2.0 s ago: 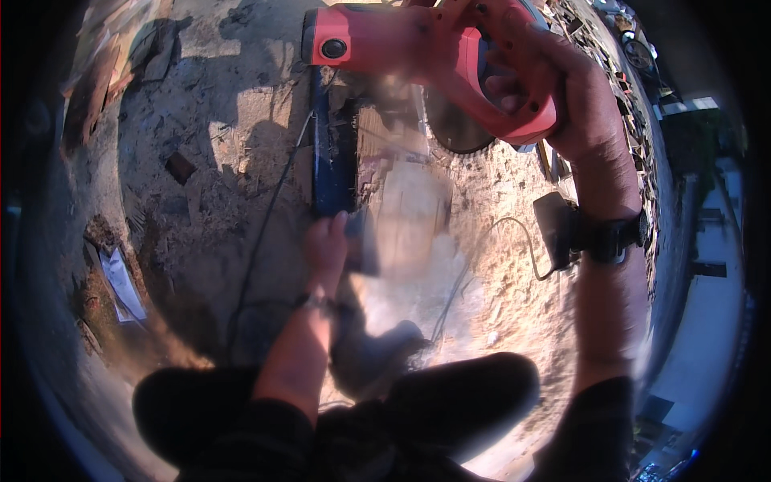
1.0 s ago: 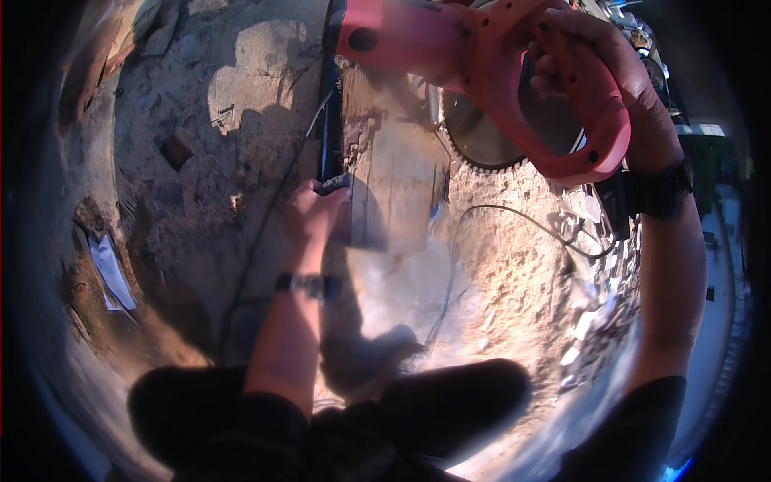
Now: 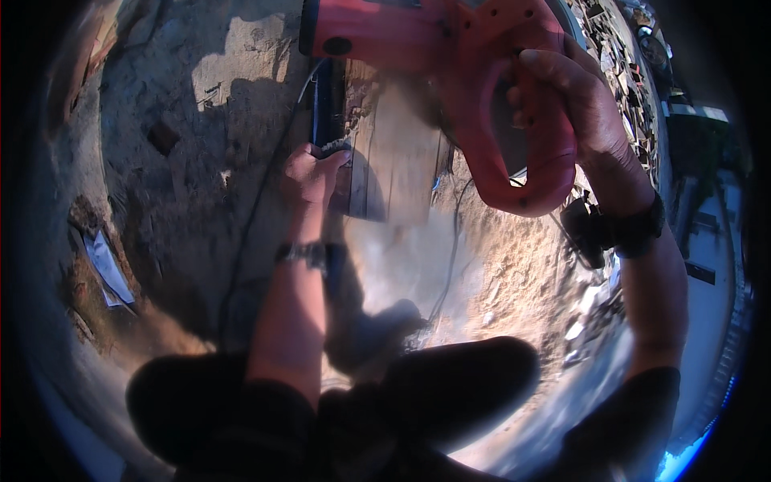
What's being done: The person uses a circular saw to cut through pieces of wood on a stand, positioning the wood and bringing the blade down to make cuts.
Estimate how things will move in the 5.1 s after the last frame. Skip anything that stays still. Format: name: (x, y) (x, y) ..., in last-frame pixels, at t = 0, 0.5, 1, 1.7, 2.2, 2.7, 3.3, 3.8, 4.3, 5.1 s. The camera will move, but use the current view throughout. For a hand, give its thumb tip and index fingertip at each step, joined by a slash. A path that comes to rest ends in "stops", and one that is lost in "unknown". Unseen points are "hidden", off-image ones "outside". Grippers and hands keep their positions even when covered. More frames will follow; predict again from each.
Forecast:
red circular chop saw: (472, 60) (454, 58) (505, 15) (490, 53) (477, 64) (451, 85) (474, 51) stops
wide weathered wood plank: (392, 147) (376, 148) (426, 154) (431, 158) (428, 164) (405, 178) (382, 175) (380, 163) (397, 218) (419, 292)
narrow wood offcut: hidden hidden hidden hidden hidden hidden (450, 197) (489, 199) hidden hidden
left hand: (342, 154)/(326, 157) (329, 157)/(310, 158) (390, 170)/(370, 176) (395, 166)/(374, 172) (395, 170)/(375, 174) (395, 166)/(377, 169) (357, 178)/(334, 183) (326, 178)/(303, 158) (318, 197)/(309, 177) (385, 269)/(389, 258)
right hand: (532, 54)/(519, 42) (524, 49)/(511, 52) outside (586, 14)/outside (562, 40)/(506, 1) (479, 124)/(491, 86) (464, 215)/(481, 194) (484, 242)/(479, 226) (544, 331)/(541, 327) (455, 312)/(455, 295)

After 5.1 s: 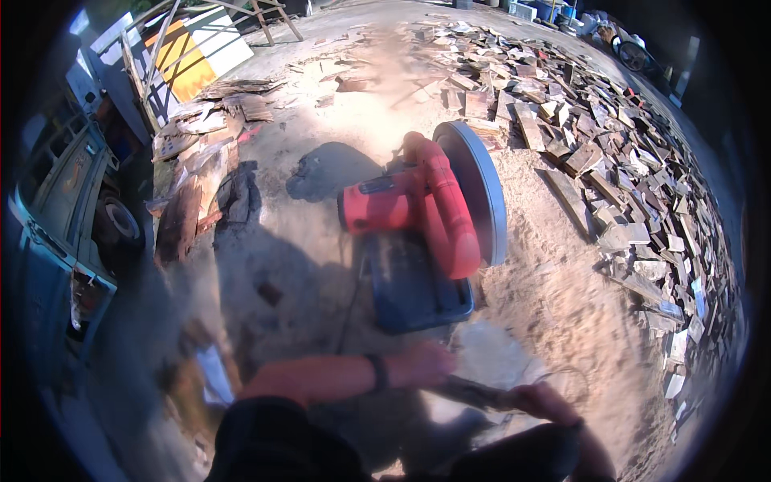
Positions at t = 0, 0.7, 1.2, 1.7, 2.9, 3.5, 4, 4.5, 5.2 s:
wide weathered wood plank: (472, 392) (632, 445) (523, 44) hidden hidden hidden hidden hidden hidden
left hand: (439, 377)/(441, 368) (414, 387)/(426, 379) (410, 360)/(411, 360) (361, 354)/(365, 345) (138, 445)/(138, 444) (142, 474)/(138, 473) outside/(118, 480) (122, 474)/(122, 471) outside/(122, 465)
right hand: (510, 404)/(510, 390) (631, 431)/(628, 431) (709, 165)/(688, 143) (616, 323)/(613, 312) (565, 447)/(563, 444) outside unknown

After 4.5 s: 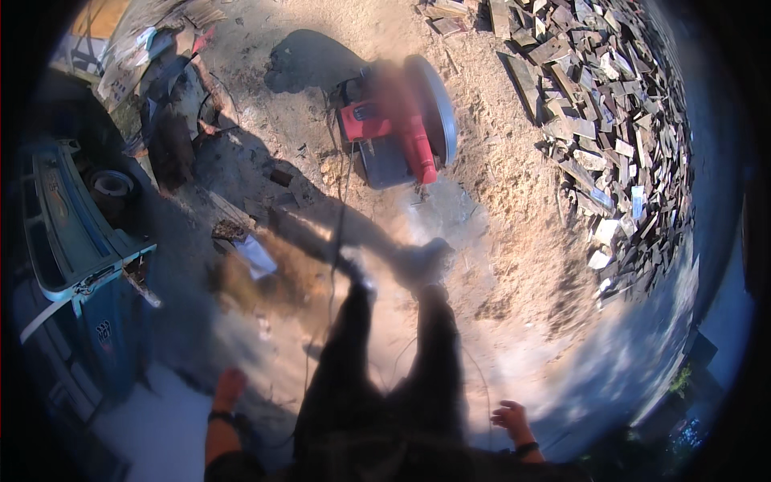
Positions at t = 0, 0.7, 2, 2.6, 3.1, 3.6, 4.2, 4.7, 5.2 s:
left hand: (240, 382)/(238, 380) (249, 389)/(235, 374) (344, 441)/(338, 435) (372, 458)/(363, 454) (351, 443)/(342, 439) (304, 440)/(296, 435) (256, 416)/(251, 409) (183, 336)/(181, 322) (168, 202)/(171, 197)
right hand: (497, 407)/(497, 400) (526, 378)/(525, 368) (507, 354)/(504, 342) (521, 328)/(515, 317) (526, 337)/(522, 322) (485, 358)/(482, 341) (435, 307)/(434, 291) (416, 271)/(418, 256) (401, 298)/(414, 287)

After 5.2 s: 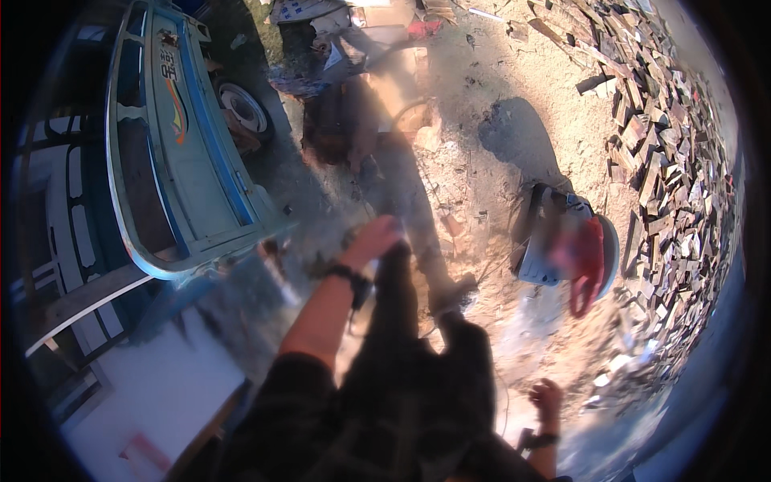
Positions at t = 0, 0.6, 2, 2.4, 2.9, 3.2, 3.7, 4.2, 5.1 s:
large plywood board with paper label: (339, 120) (339, 120) (333, 109) (340, 128) (442, 197) (515, 264) (533, 321) (575, 395) (579, 406)
left hand: (399, 236)/(393, 225) (363, 171)/(361, 177) (333, 129)/(334, 137) (331, 153)/(333, 165) (428, 259)/(428, 254) (489, 336)/(487, 321) (478, 341)/(474, 327) (614, 405)/(611, 396) (599, 414)/(592, 409)
right hand: (536, 384)/(538, 377) (486, 330)/(487, 329) (402, 182)/(402, 180) (373, 177)/(371, 180) (463, 246)/(457, 237) (515, 319)/(517, 310) (532, 390)/(530, 378) (557, 444)/(560, 432) (569, 445)/(570, 436)

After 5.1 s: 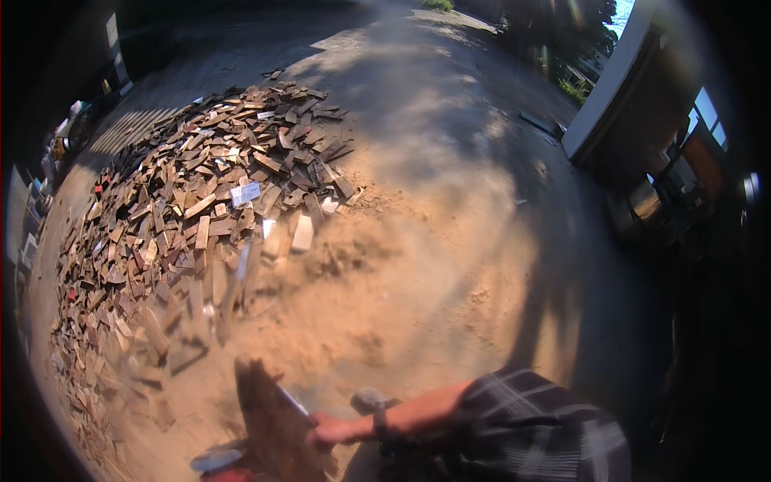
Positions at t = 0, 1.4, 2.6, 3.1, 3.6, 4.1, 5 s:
large plywood board with paper label: (277, 428) outside outside outside (348, 470) (335, 467) (283, 453)
left hand: (248, 422)/(260, 423) outside outside outside outside outside (308, 480)/outside
right hand: (304, 439)/(299, 435) (343, 472)/(344, 471) (349, 473)/(335, 477) (370, 474)/(364, 479) (363, 465)/(357, 473) (347, 444)/(341, 451) (289, 426)/(279, 435)

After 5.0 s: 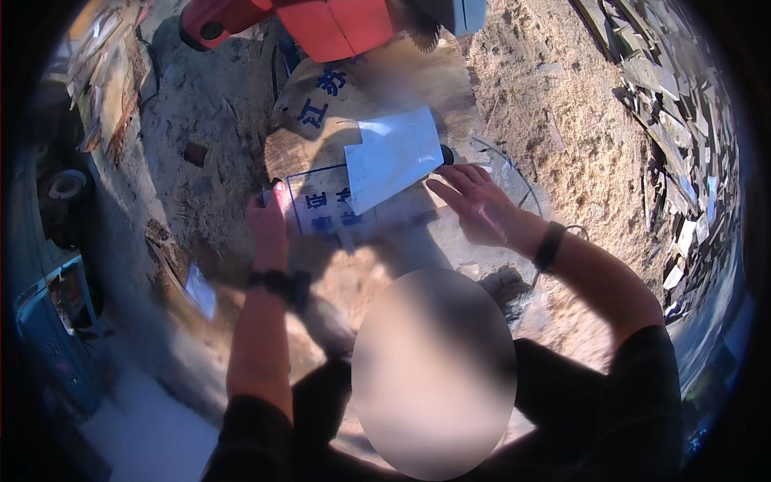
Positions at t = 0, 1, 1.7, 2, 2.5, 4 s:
large plywood board with paper label: (367, 145) (396, 125) (389, 130) (398, 121) (399, 118) (409, 108)
left hand: (281, 184)/(276, 194) (288, 157)/(283, 165) (289, 153)/(290, 165) (300, 148)/(300, 156) (299, 143)/(302, 154) (323, 132)/(324, 136)
right hand: (457, 197)/(437, 164) (504, 207)/(515, 209) (487, 169)/(483, 172) (491, 146)/(486, 148) (492, 145)/(488, 147) (502, 129)/(500, 135)

